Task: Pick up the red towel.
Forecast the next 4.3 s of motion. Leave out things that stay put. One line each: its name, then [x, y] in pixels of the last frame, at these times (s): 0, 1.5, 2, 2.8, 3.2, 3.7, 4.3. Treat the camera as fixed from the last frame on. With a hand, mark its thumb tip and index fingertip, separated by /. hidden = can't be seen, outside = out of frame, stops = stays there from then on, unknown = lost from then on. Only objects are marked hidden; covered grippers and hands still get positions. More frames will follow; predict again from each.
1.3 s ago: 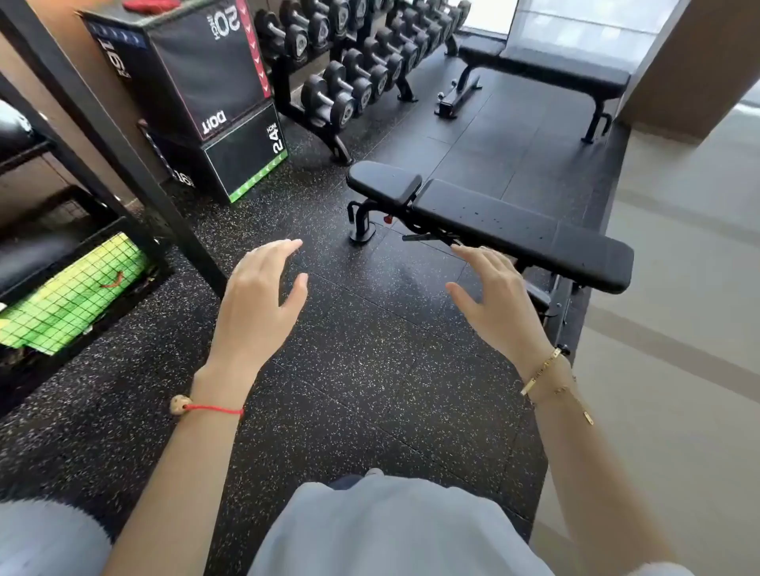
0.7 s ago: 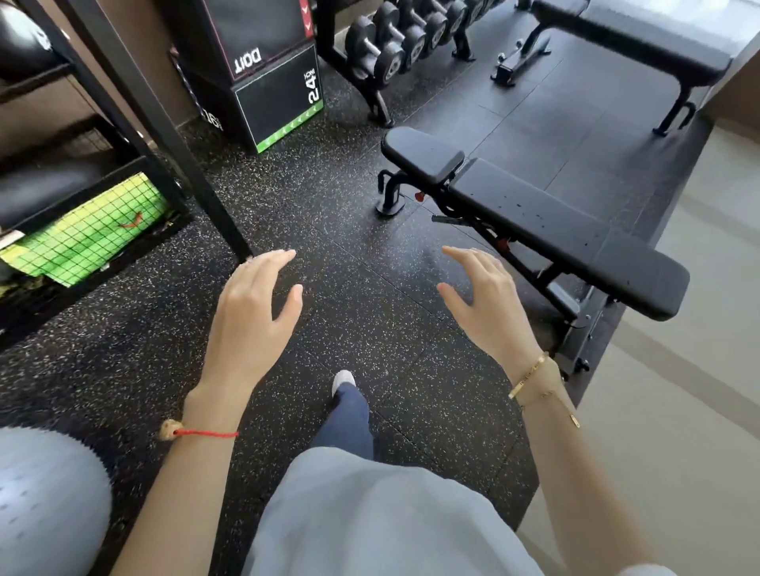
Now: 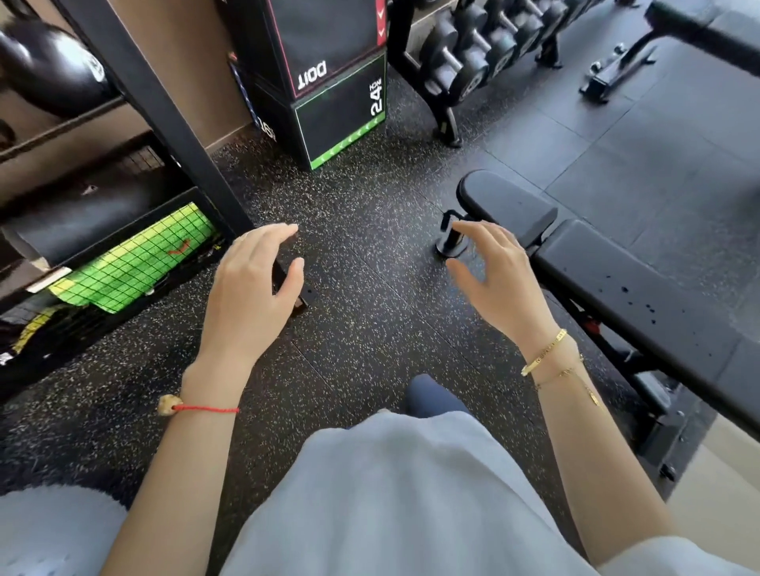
left hand: [295, 260]/[293, 225] outside outside outside outside outside outside
right hand: [454, 259]/[456, 224] outside outside outside outside outside outside

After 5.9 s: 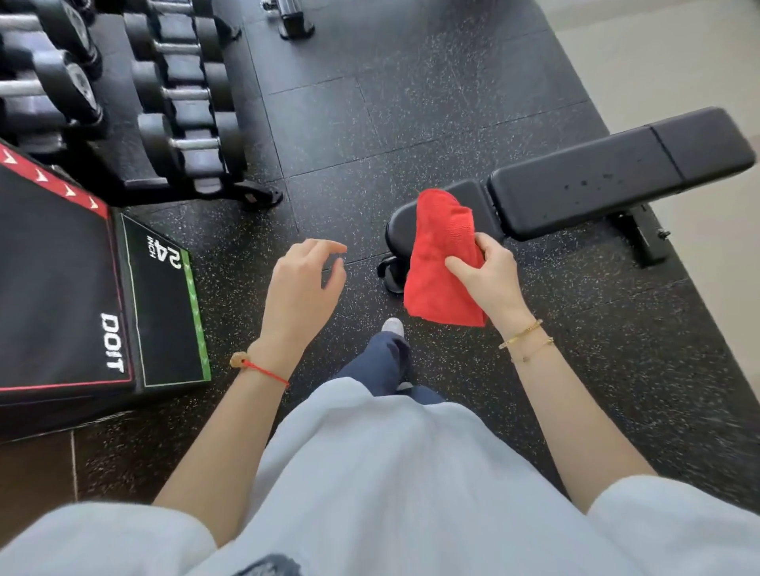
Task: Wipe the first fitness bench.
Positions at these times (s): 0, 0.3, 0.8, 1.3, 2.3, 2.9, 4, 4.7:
red towel: [443, 259] [463, 190] [459, 184] [450, 216] [464, 229] [475, 231] [432, 242] [476, 229]
left hand: [336, 262]/[340, 252] [371, 196]/[373, 189] [403, 196]/[402, 190] [407, 223]/[406, 216] [408, 224]/[405, 214] [408, 224]/[406, 215] [397, 226]/[395, 215] [413, 225]/[412, 217]
right hand: [448, 259]/[453, 253] [461, 201]/[466, 192] [456, 191]/[458, 184] [455, 218]/[460, 196] [447, 233]/[439, 217] [460, 233]/[454, 215] [413, 248]/[402, 234] [463, 229]/[458, 211]

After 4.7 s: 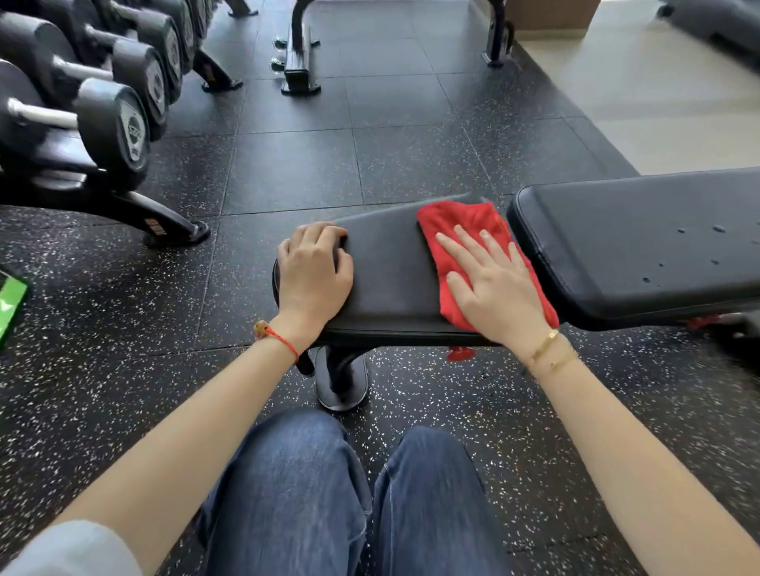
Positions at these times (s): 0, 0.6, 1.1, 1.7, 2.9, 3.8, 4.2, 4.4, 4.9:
red towel: [482, 262] [476, 254] [455, 275] [456, 261] [422, 242] [370, 285] [442, 241] [441, 264] [482, 238]
left hand: [339, 252]/[341, 237] [338, 253]/[343, 236] [338, 253]/[343, 237] [339, 253]/[343, 237] [311, 243]/[320, 218] [296, 242]/[306, 224] [342, 251]/[347, 236] [345, 254]/[349, 241] [345, 260]/[350, 245]
right hand: [454, 276]/[443, 237] [453, 263]/[441, 226] [426, 291]/[410, 250] [421, 279]/[404, 240] [384, 252]/[372, 216] [334, 310]/[318, 269] [407, 243]/[400, 208] [403, 279]/[391, 239] [441, 242]/[437, 205]

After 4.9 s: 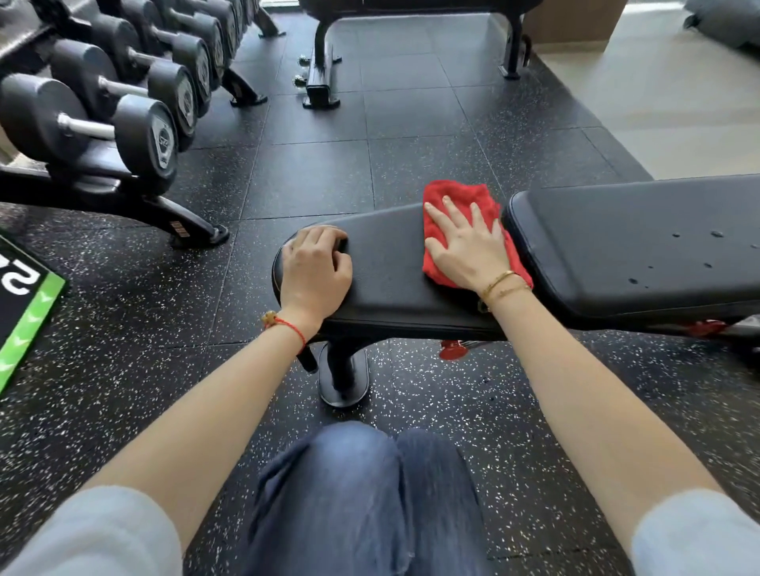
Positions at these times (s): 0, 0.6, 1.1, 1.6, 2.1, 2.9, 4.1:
red towel: [470, 238] [466, 253] [539, 226] [573, 244] [584, 259] [631, 233] [629, 234]
left hand: [338, 255]/[344, 242] [342, 255]/[345, 242] [469, 248]/[474, 229] [503, 252]/[499, 237] [502, 253]/[498, 237] [507, 258]/[500, 232] [499, 255]/[493, 237]
right hand: [430, 241]/[429, 206] [445, 260]/[431, 224] [539, 246]/[526, 202] [545, 253]/[552, 217] [564, 268]/[551, 235] [608, 238]/[592, 208] [606, 241]/[587, 210]

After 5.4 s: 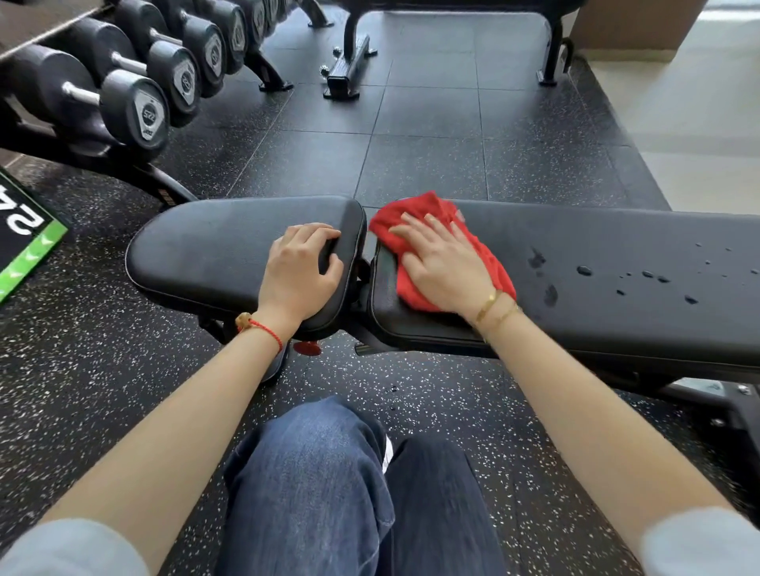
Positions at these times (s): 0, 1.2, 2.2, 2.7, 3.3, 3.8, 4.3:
red towel: [437, 252] [535, 274] [455, 245] [549, 254] [618, 263] [575, 292] [534, 279]
left hand: [333, 255]/[336, 236] [332, 257]/[335, 237] [332, 256]/[336, 238] [379, 249]/[390, 231] [440, 266]/[443, 247] stops
right hand: [407, 255]/[395, 230] [504, 274]/[497, 237] [416, 249]/[408, 216] [511, 249]/[508, 213] [581, 258]/[578, 222] [543, 295]/[528, 255] [496, 284]/[478, 245]

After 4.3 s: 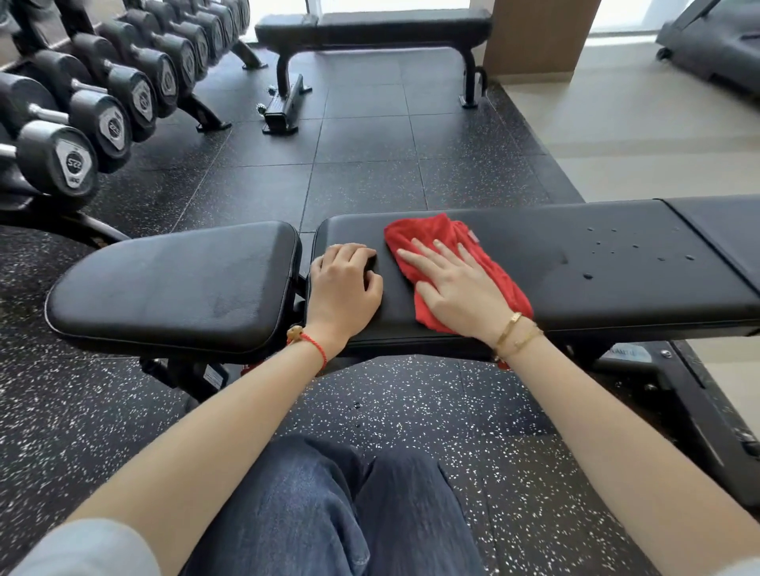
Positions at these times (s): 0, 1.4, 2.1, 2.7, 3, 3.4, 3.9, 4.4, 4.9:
red towel: [452, 273] [458, 267] [487, 272] [542, 258] [614, 262] [560, 255] [585, 236] [622, 258] [596, 275]
left hand: [369, 273]/[372, 255] [366, 278]/[367, 256] [363, 273]/[369, 256] [462, 266]/[456, 254] stops
right hand: [421, 283]/[400, 249] [432, 272]/[418, 238] [461, 281]/[440, 248] [511, 267]/[491, 233] [585, 266]/[566, 235] [531, 266]/[508, 233] [549, 240]/[535, 210] [592, 266]/[572, 233] [564, 291]/[541, 254]

